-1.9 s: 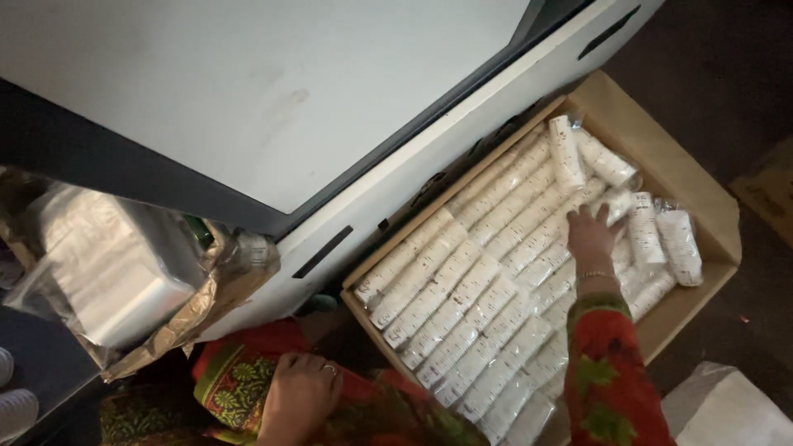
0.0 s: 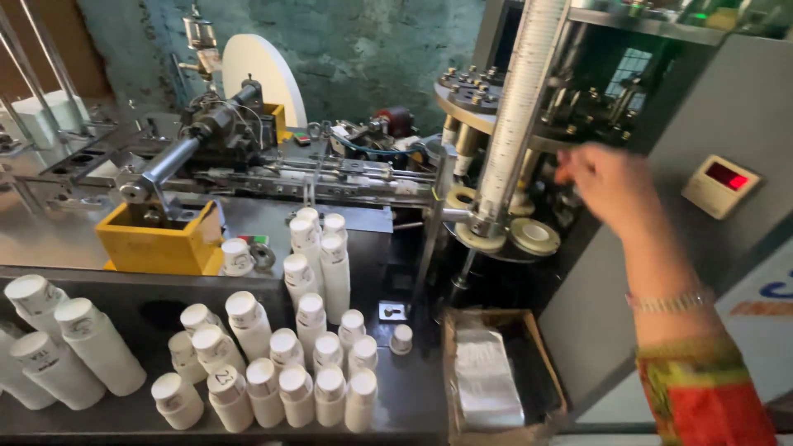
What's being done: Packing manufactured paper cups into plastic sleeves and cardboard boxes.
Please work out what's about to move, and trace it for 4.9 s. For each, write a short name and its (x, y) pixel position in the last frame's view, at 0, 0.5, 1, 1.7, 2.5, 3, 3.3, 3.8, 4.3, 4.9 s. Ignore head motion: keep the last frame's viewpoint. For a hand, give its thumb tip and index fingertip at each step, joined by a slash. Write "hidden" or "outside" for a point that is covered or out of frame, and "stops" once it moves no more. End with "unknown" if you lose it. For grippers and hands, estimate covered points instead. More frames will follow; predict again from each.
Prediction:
long stack of paper cups: (535, 50) (536, 84) (536, 135) (391, 423) (356, 417) (369, 409) (359, 410) (343, 412) (373, 437) (334, 412)
short stack of paper cups: (177, 400) (177, 400) (177, 400) (177, 400) (177, 400) (177, 400) (177, 400) (177, 400) (177, 400) (159, 410)

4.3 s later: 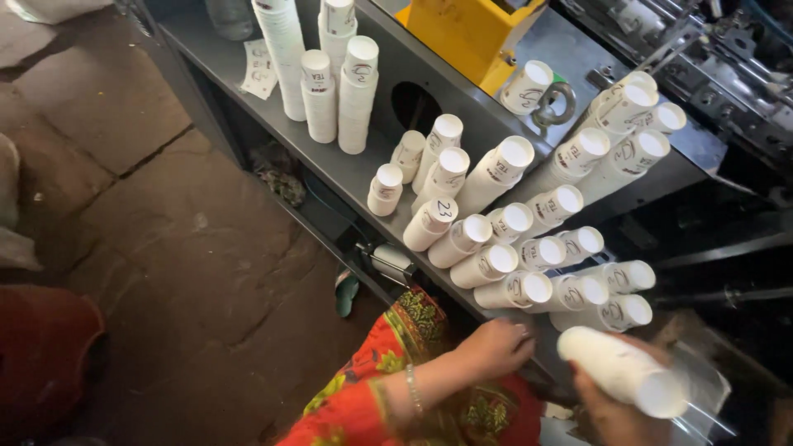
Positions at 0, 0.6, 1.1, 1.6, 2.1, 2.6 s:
long stack of paper cups: (619, 369) (536, 293) (533, 309) stops
short stack of paper cups: (385, 190) (393, 174) (429, 250) (545, 341) (589, 301) (570, 310)
left hand: (531, 345)/(521, 343) (387, 206)/(368, 178) (421, 276)/(409, 247) (496, 365)/(499, 321) (492, 323)/(490, 320) (518, 323)/(510, 326)
right hand: (563, 361)/(601, 338) (507, 312)/(537, 301) (512, 346)/(520, 318) (522, 368)/(531, 324) (560, 319)/(594, 290) (548, 334)/(569, 299)

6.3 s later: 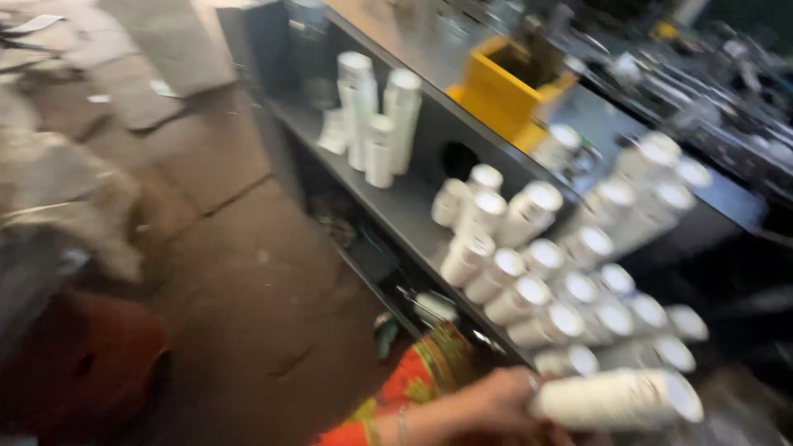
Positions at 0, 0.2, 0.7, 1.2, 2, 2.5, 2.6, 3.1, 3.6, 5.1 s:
tall stack of paper cups: (613, 399) (593, 385) (600, 399) (626, 376) (578, 352) (649, 366) (676, 368) (644, 394) (683, 277) (620, 429)
left hand: (542, 420)/(558, 394) (538, 427)/(552, 391) (538, 427)/(545, 389) (516, 374)/(514, 355) (517, 365)/(507, 372) (541, 366)/(534, 382) (546, 363)/(538, 381) (547, 397)/(551, 400) (497, 358)/(498, 362) (538, 429)/(548, 423)

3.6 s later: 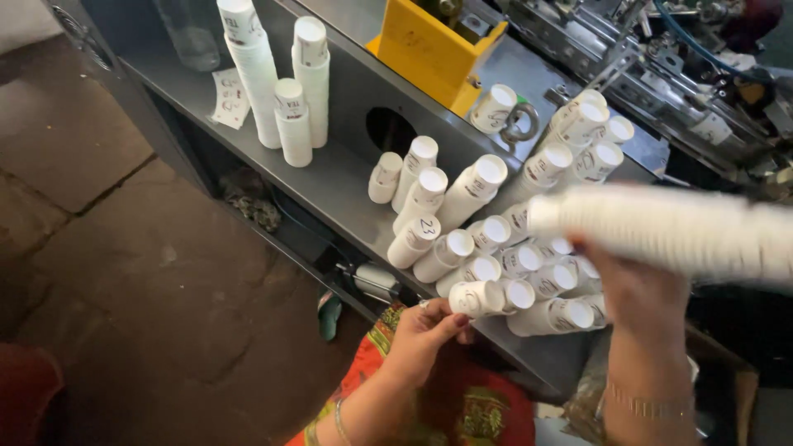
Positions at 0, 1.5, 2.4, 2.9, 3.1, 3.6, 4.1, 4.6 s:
tall stack of paper cups: (663, 230) (587, 382) (587, 387) (509, 339) (507, 328) (514, 333) (523, 336) (564, 297)
left hand: (465, 321)/(466, 326) (510, 383)/(519, 375) (512, 380)/(516, 379) (468, 352)/(464, 356) (466, 352)/(460, 357) (496, 348)/(489, 362) (507, 354)/(500, 362) (496, 358)/(487, 371)
right hand: (563, 249)/(582, 220) (548, 395)/(563, 342) (548, 397)/(568, 346) (487, 352)/(503, 328) (486, 344)/(494, 329) (526, 353)/(544, 314) (524, 346)/(555, 326) (641, 189)/(679, 171)

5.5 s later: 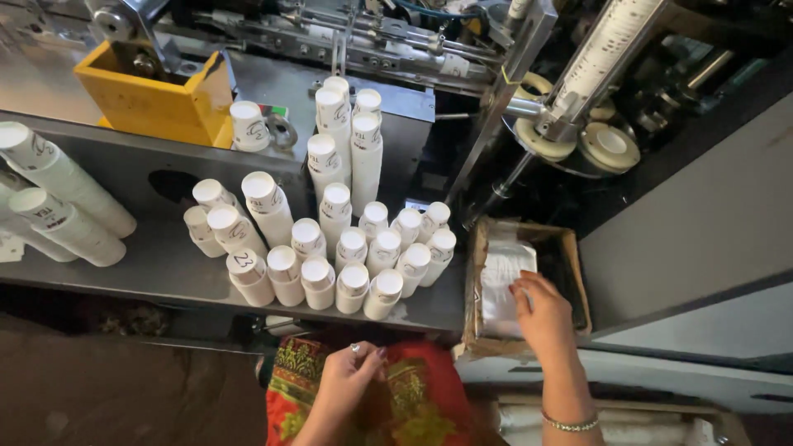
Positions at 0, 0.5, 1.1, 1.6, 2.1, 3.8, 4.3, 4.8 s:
clear plastic sleeve: hidden (505, 264) (463, 370) (435, 380) (424, 340) hidden hidden hidden
left hand: (381, 351)/(382, 364) (388, 343)/(385, 358) (447, 345)/(446, 336) (405, 363)/(414, 356) (394, 344)/(398, 339) unknown
right hand: (519, 289)/(519, 279) (498, 268)/(499, 264) (477, 356)/(469, 352) (444, 355)/(442, 365) (430, 307)/(431, 304) (539, 375)/(534, 358) (485, 287)/(492, 271) (524, 308)/(517, 303)

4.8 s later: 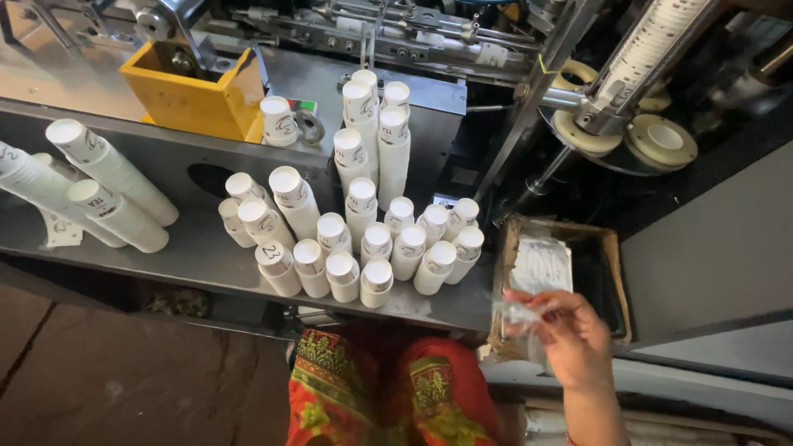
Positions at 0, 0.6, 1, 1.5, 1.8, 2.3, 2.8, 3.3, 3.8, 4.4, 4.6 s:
long stack of paper cups: (435, 268) (435, 268) (411, 306) (412, 297) (412, 297) (412, 297) (407, 370) (444, 407) hidden hidden hidden
clear plastic sleeve: (523, 322) (447, 390) (460, 400) (438, 391) (443, 399) (432, 298) (408, 364) (446, 395) hidden hidden hidden
clear plastic sleeve: hidden hidden hidden hidden hidden hidden hidden hidden hidden (526, 273) (503, 317)
left hand: outside/(444, 440) (419, 342)/(416, 353) (421, 388)/(421, 382) (416, 360)/(428, 339) (425, 370)/(426, 384) (395, 311)/(396, 309) (400, 331)/(399, 329) (451, 401)/(454, 369) (366, 299)/(366, 288) (401, 316)/(400, 307) (447, 328)/(445, 317)
right hand: (552, 314)/(544, 309) (462, 323)/(464, 316) (424, 309)/(436, 294) (454, 381)/(458, 381) (437, 376)/(444, 379) (468, 267)/(461, 274) (433, 307)/(430, 301) (473, 322)/(476, 319) (567, 400)/(569, 389) (531, 284)/(534, 280) (534, 325)/(531, 320)

